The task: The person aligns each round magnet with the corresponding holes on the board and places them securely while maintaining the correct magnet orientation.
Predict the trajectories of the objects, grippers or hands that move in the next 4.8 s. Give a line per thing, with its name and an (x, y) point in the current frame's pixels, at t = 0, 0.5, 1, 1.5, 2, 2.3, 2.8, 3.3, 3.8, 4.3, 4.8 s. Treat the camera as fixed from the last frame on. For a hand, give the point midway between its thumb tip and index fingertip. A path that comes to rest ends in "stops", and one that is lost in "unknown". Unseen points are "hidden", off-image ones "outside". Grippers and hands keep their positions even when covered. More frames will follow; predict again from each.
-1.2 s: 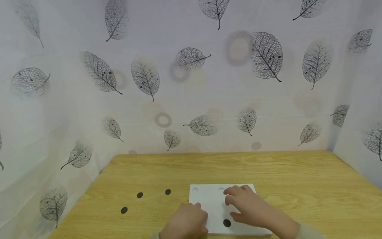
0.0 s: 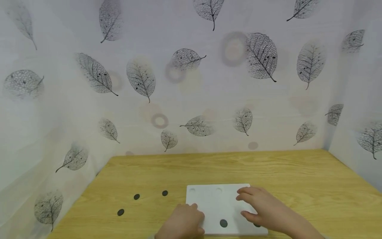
left hand: (200, 230) (200, 230) (199, 230) (199, 231) (200, 231) (200, 230) (199, 230) (199, 231) (201, 221) (186, 204) (165, 194)
right hand: (239, 208) (242, 219) (248, 234) (249, 237) (249, 237) (249, 237) (250, 238) outside (251, 238) stops

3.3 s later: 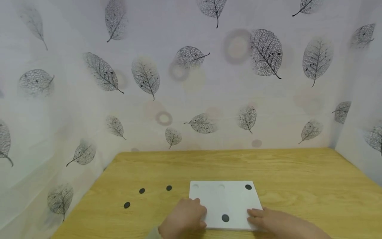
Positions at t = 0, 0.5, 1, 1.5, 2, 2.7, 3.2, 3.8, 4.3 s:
left hand: (201, 225) (203, 216) (189, 199) (169, 190) (169, 189) (170, 190) (169, 189) (167, 191) (169, 188)

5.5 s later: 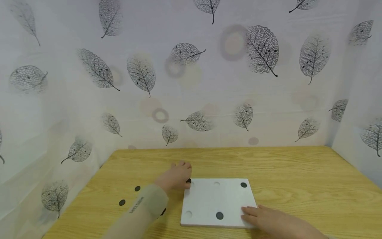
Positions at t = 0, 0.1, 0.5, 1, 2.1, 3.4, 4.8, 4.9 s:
round black magnet: (189, 181) (191, 181) (199, 180) (212, 182) (218, 184) stops
left hand: (188, 181) (190, 181) (199, 180) (211, 183) (218, 183) (179, 180) (139, 188) (138, 189)

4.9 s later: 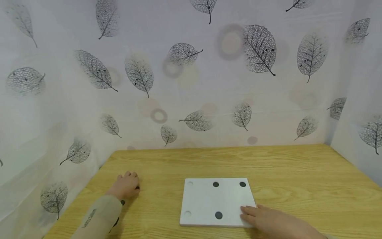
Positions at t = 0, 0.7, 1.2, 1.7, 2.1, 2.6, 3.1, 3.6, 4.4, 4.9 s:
round black magnet: (137, 188) (145, 185) (162, 181) (178, 180) (187, 181) (191, 183) stops
left hand: (137, 189) (145, 185) (162, 181) (177, 181) (187, 182) (191, 182) (189, 183) (168, 189) (131, 200) (121, 205)

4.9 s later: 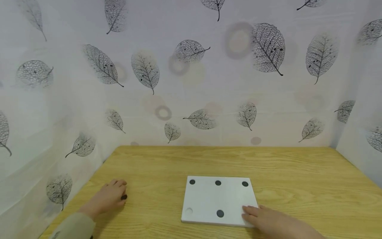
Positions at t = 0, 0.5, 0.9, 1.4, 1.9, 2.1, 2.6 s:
round black magnet: (124, 197) (124, 196) (124, 196) (128, 195) (157, 195) (170, 198) (186, 208)
left hand: (125, 200) (123, 199) (125, 198) (128, 198) (157, 198) (168, 200) (184, 209)

